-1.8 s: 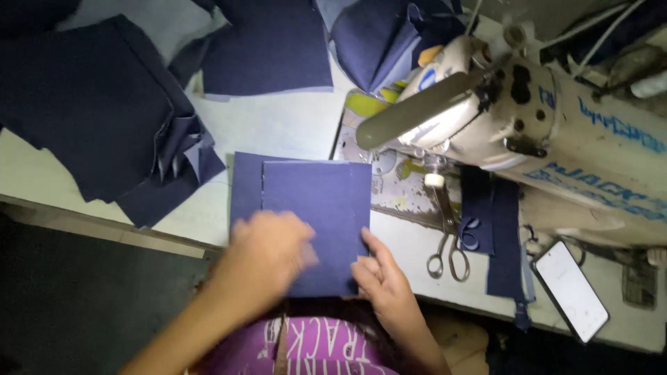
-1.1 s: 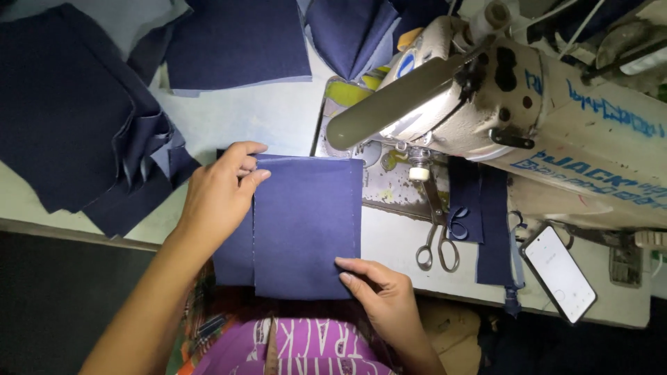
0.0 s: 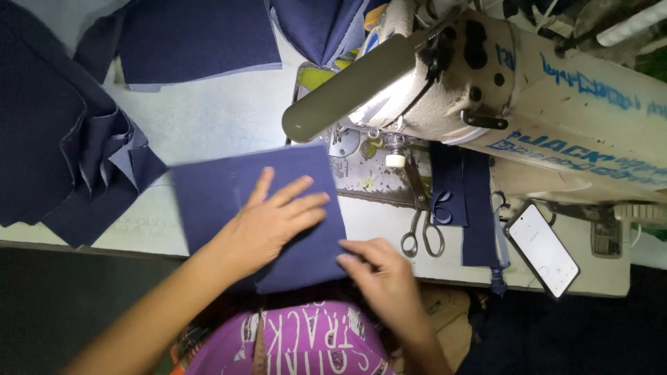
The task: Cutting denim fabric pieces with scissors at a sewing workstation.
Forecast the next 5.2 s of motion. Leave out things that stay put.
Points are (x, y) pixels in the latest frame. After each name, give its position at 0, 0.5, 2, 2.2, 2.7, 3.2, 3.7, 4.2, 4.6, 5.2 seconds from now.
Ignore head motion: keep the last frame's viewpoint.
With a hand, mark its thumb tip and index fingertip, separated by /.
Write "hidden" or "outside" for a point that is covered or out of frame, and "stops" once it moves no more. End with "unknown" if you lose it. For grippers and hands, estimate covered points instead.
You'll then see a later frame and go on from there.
square blue denim piece: (290, 217) (258, 222) (260, 209) (264, 209) (269, 222) (274, 239) (276, 247) (280, 251) (279, 247) (288, 248)
larger rectangular blue denim piece: (258, 221) (282, 223) (289, 203) (293, 204) (298, 218) (304, 236) (305, 245) (306, 250) (306, 245) (311, 249)
metal scissors: (421, 206) (425, 224) (337, 305) (336, 300) (329, 286) (332, 276) (334, 273) (335, 265) (335, 268) (342, 262)
left hand: (287, 224)/(325, 213) (264, 219)/(224, 222) (277, 276)/(299, 264) (266, 272)/(302, 266) (268, 291)/(303, 281) (274, 311)/(302, 304) (276, 321)/(302, 314) (272, 328)/(300, 321) (292, 244)/(302, 245) (303, 235)/(297, 188)
right hand: (342, 259)/(339, 243) (425, 265)/(434, 247) (334, 351)/(348, 359) (326, 337)/(324, 340) (327, 315)/(323, 330) (331, 308)/(324, 315) (334, 302)/(326, 307) (339, 294)/(325, 304) (332, 300)/(327, 315) (341, 291)/(337, 311)

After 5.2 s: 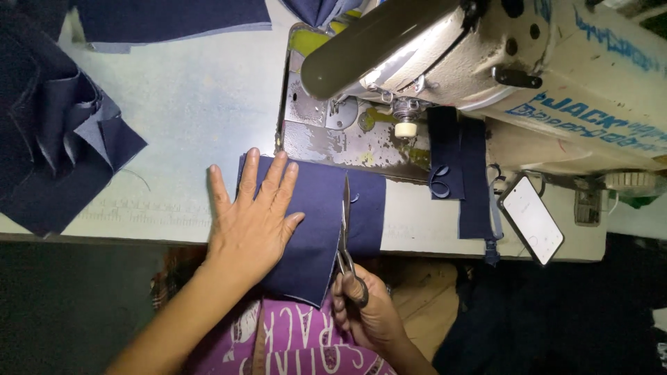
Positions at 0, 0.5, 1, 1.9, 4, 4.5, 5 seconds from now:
square blue denim piece: (289, 229) (287, 226) (289, 216) (293, 216) hidden hidden hidden
larger rectangular blue denim piece: (310, 229) (309, 227) (309, 216) (311, 216) hidden hidden hidden
metal scissors: (345, 242) (346, 233) (346, 222) (350, 207) (406, 143) stops
left hand: (303, 215)/(296, 164) (304, 214)/(295, 163) (305, 217)/(295, 164) (283, 200)/(246, 160) unknown
right hand: (345, 271)/(341, 291) (345, 261)/(344, 277) (347, 248)/(343, 265) (359, 231)/(347, 250) (420, 198)/(430, 192) (431, 192)/(434, 192) (414, 192)/(417, 191)

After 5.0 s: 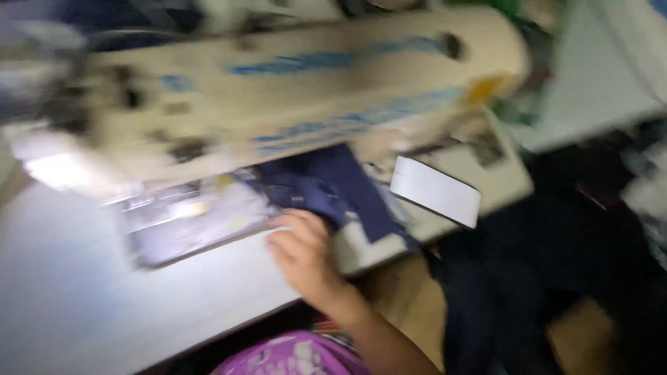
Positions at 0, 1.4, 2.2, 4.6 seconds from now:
square blue denim piece: hidden (51, 341) (43, 350) (159, 304)
left hand: (43, 148)/(42, 152) (156, 374)/(168, 352) (168, 338)/(152, 317) unknown
right hand: (270, 242)/(269, 242) (253, 254)/(251, 249) (279, 240)/(279, 212) outside

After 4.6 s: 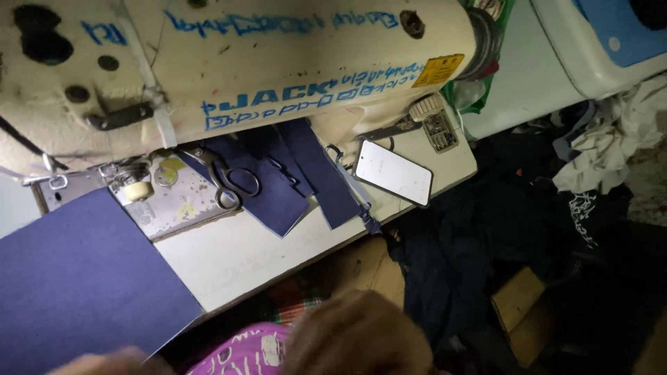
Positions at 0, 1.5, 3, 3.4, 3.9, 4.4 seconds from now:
square blue denim piece: (89, 286) outside outside outside outside (20, 365)
metal scissors: (216, 170) (220, 169) (236, 309) (230, 314) (231, 312) (224, 303)
right hand: outside/(264, 354) (225, 194)/(228, 166) (242, 358)/(257, 352) (241, 369)/(264, 363) (236, 363)/(255, 357) (222, 357)/(232, 352)

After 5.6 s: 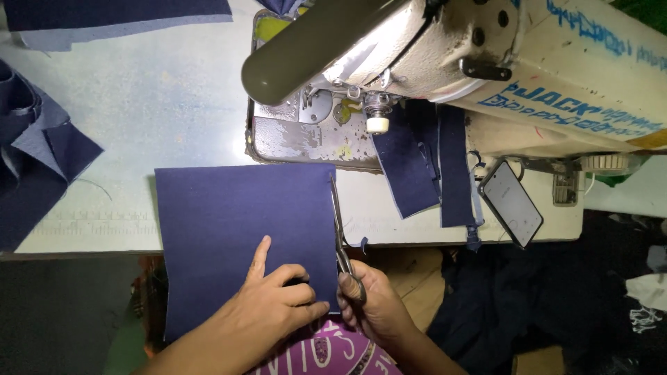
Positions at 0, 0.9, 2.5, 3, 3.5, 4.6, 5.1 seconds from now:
square blue denim piece: (248, 248) (248, 256) hidden hidden (249, 188) (201, 193) (244, 200)
metal scissors: (340, 237) (348, 213) (383, 153) stops
right hand: (337, 273)/(341, 287) (344, 244)/(346, 251) (516, 219)/(545, 188) (517, 220)/(539, 184) (547, 229)/(548, 233) (403, 236)/(399, 232) (387, 230)/(390, 231)

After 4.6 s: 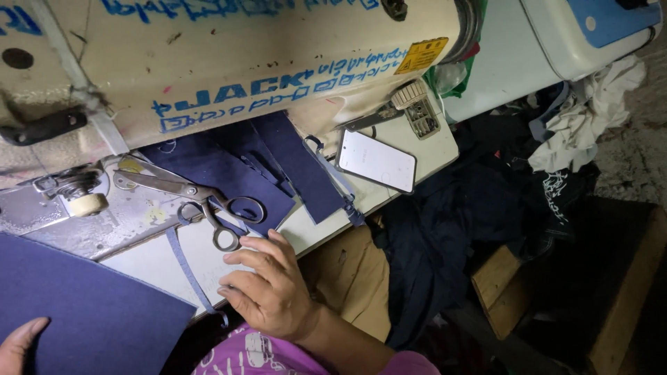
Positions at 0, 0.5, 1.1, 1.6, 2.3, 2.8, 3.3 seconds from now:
square blue denim piece: (73, 318) (81, 320) (47, 331) outside (17, 335) stops
left hand: (50, 355)/(47, 318) (92, 331)/(37, 291) (70, 316)/(22, 267) outside outside outside outside
right hand: (217, 289)/(224, 281) (206, 287)/(213, 284) (230, 249)/(225, 242) (169, 298)/(157, 291) (118, 351)/(113, 333) (140, 311)/(142, 301) (135, 330)/(137, 322)

